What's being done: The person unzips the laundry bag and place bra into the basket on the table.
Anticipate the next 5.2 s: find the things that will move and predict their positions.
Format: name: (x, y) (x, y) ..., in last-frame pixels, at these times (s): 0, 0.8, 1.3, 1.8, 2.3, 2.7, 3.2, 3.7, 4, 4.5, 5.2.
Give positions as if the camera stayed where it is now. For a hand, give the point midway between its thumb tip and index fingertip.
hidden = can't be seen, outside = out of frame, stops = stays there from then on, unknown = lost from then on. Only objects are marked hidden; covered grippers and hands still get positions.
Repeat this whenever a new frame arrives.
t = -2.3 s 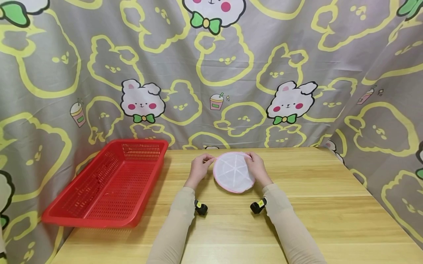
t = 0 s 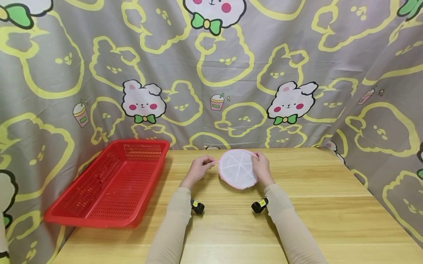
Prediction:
left hand: (216, 163) (214, 163) (215, 161) (217, 159) (218, 157) (220, 156) (223, 156) (224, 157) (222, 158) (220, 159) (218, 161)

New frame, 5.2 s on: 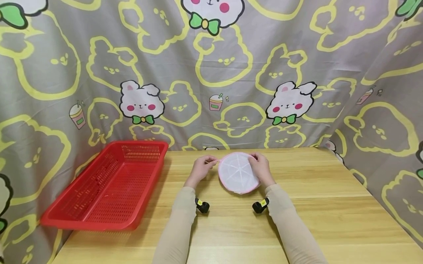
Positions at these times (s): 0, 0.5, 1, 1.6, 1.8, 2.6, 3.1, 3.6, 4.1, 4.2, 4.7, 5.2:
left hand: (217, 162) (216, 163) (216, 166) (216, 168) (215, 167) (215, 162) (220, 159) (224, 155) stops

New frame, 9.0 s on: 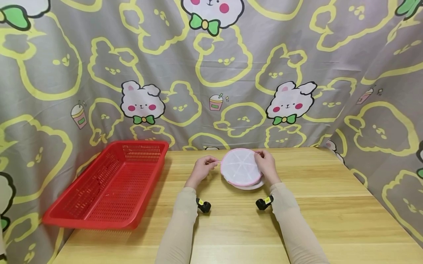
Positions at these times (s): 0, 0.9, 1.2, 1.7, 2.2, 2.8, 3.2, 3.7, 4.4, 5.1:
left hand: (218, 163) (219, 160) (221, 158) (224, 155) (226, 155) (228, 155) (226, 156) (225, 157) (224, 158) (221, 160)

